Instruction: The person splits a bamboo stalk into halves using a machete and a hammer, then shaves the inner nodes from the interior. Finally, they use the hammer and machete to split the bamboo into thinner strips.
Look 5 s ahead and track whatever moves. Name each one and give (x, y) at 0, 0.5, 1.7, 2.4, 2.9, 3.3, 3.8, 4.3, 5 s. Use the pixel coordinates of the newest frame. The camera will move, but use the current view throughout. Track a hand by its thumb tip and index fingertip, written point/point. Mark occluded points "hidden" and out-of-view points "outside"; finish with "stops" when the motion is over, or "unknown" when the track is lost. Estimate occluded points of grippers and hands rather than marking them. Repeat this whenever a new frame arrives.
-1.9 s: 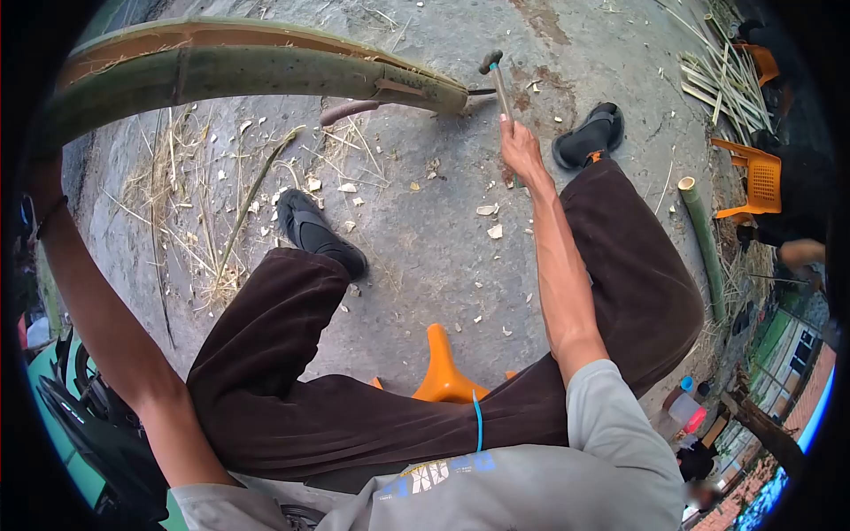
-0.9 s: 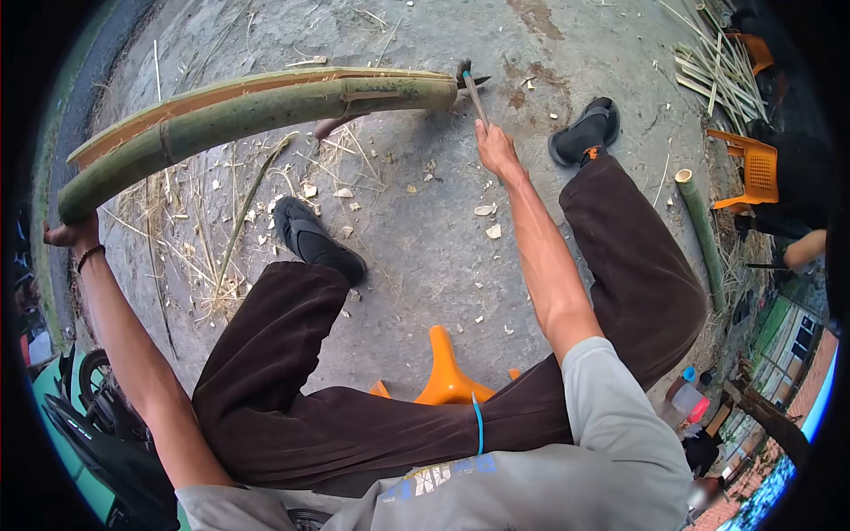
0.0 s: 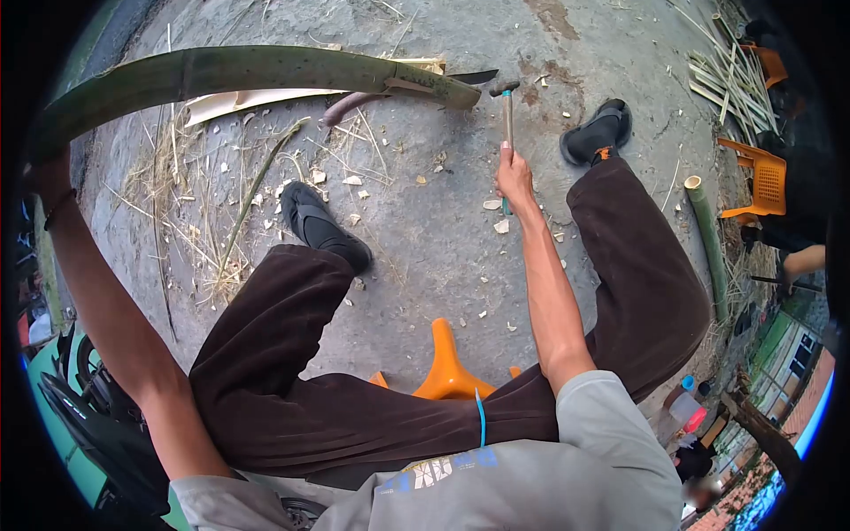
hammer with teal grip: (509, 135) (493, 198) stops
machete: (379, 94) (379, 94) (379, 94) (379, 94) (379, 94) (382, 79) (358, 125) (413, 197) (413, 197)
bamboo half: (292, 96) (292, 96) (292, 96) (292, 96) (292, 96) (292, 96) (292, 96) (280, 81) (293, 136)
bamboo half: (252, 69) outside (257, 107) (332, 166) (315, 163) stops
right hand: (504, 140)/(498, 161) (521, 204)/(532, 207) (529, 205)/(528, 171) (541, 186)/(543, 170) (390, 86)/(389, 80) (368, 101)/(363, 97) (369, 142)/(349, 123) (325, 90)/(322, 52) (393, 146)/(432, 127)

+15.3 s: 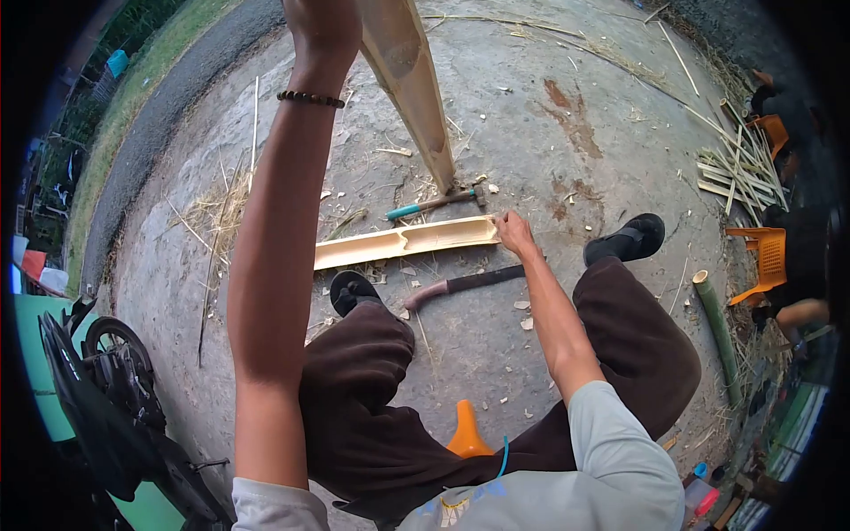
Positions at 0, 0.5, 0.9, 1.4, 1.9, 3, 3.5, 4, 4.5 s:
hammer with teal grip: (436, 203) (436, 203) (436, 203) (436, 203) (429, 204) (477, 233) (727, 21) (716, 170) (671, 208)
bamboo half: (405, 73) (324, 102) (304, 178) (324, 210) stops
bamboo half: (392, 243) (392, 243) (392, 243) (392, 243) (392, 243) (339, 238) (524, 94) (574, 114) (611, 141)
left hand: outside (113, 60)/(154, 46) (169, 237)/(186, 216) (271, 283)/(276, 281) (296, 274)/(299, 281) (283, 241)/(281, 252) (474, 65)/(462, 27) (581, 102)/(574, 68) (639, 157)/(624, 112)
right hand: (501, 220)/(506, 214) (478, 284)/(480, 280) (442, 287)/(448, 289) (411, 239)/(410, 237) (431, 205)/(428, 195) (472, 229)/(484, 221) (730, 36)/(704, 18) (703, 168)/(689, 152) (637, 188)/(657, 138)

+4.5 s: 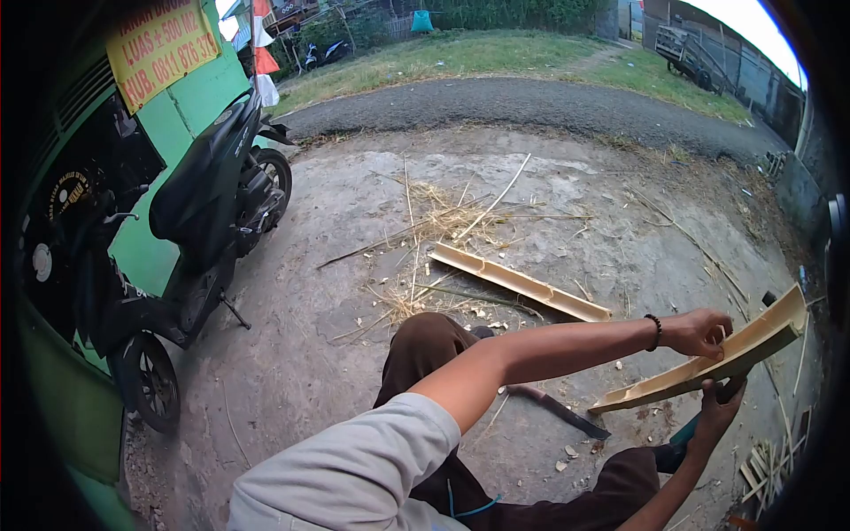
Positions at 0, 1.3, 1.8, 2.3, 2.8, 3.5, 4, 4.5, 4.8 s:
hammer with teal grip: (717, 398) (725, 420) (718, 426) (717, 438) (716, 414) (707, 401) (713, 356) (710, 363) (724, 355)
machete: (558, 409) (559, 414) (554, 424) (557, 425) (561, 395) (605, 268) (703, 225) (700, 262) (702, 249)
bamboo half: (711, 365) (714, 392) (706, 391) (702, 395) (701, 381) (699, 359) (700, 326) (693, 328) (692, 322)
left hand: (717, 356)/(724, 334) (527, 396)/(531, 385) (529, 420)/(520, 411) (539, 417)/(526, 416) (545, 378)/(537, 379) (576, 257)/(556, 251) (608, 228)/(596, 227) (620, 263)/(612, 252) (626, 254)/(622, 246)
right hand: (708, 373)/(732, 359) (715, 394)/(737, 385) (719, 396)/(739, 389) (723, 400)/(742, 397) (717, 380)/(735, 373) (707, 364)/(726, 353) (692, 348)/(706, 335) (695, 350)/(703, 345) (718, 346)/(713, 346)

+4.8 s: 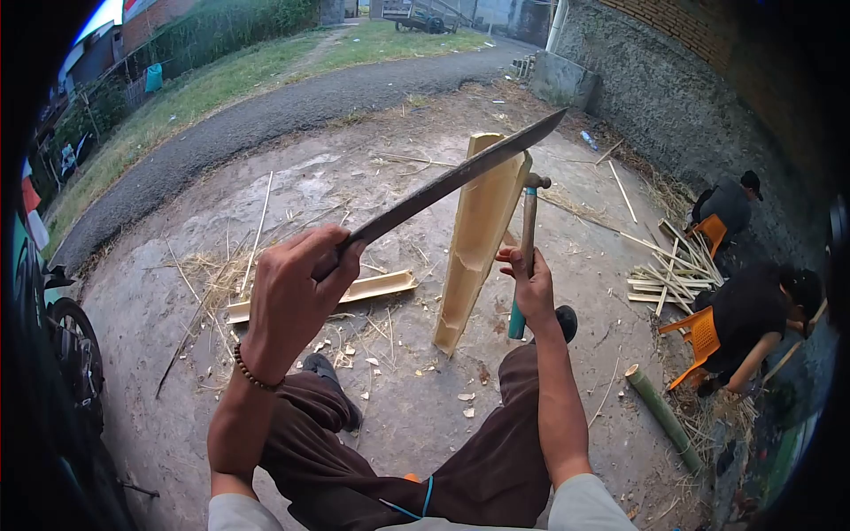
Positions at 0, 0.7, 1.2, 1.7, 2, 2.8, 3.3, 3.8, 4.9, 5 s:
hammer with teal grip: (527, 252) (656, 166) (645, 138) (718, 127) (706, 124) (700, 148) (659, 139) (643, 181) (678, 151) (677, 162)
machete: (436, 190) (454, 151) (449, 154) (460, 156) (460, 159) (464, 160) (466, 169) (460, 178) (491, 191) (487, 191)
left hand: (355, 242)/(348, 237) (370, 180)/(349, 176) (364, 179)/(343, 174) (372, 178)/(347, 176) (373, 178)/(344, 175) (382, 179)/(348, 173) (386, 184)/(355, 177) (376, 196)/(349, 193) (405, 214)/(385, 207) (403, 216)/(382, 211)
right hand: (515, 249)/(512, 250) (669, 185)/(661, 141) (656, 156)/(638, 106) (684, 127)/(675, 86) (684, 136)/(677, 86) (681, 137)/(672, 111) (666, 163)/(656, 122) (654, 179)/(652, 136) (673, 168)/(673, 137) (677, 181)/(677, 150)

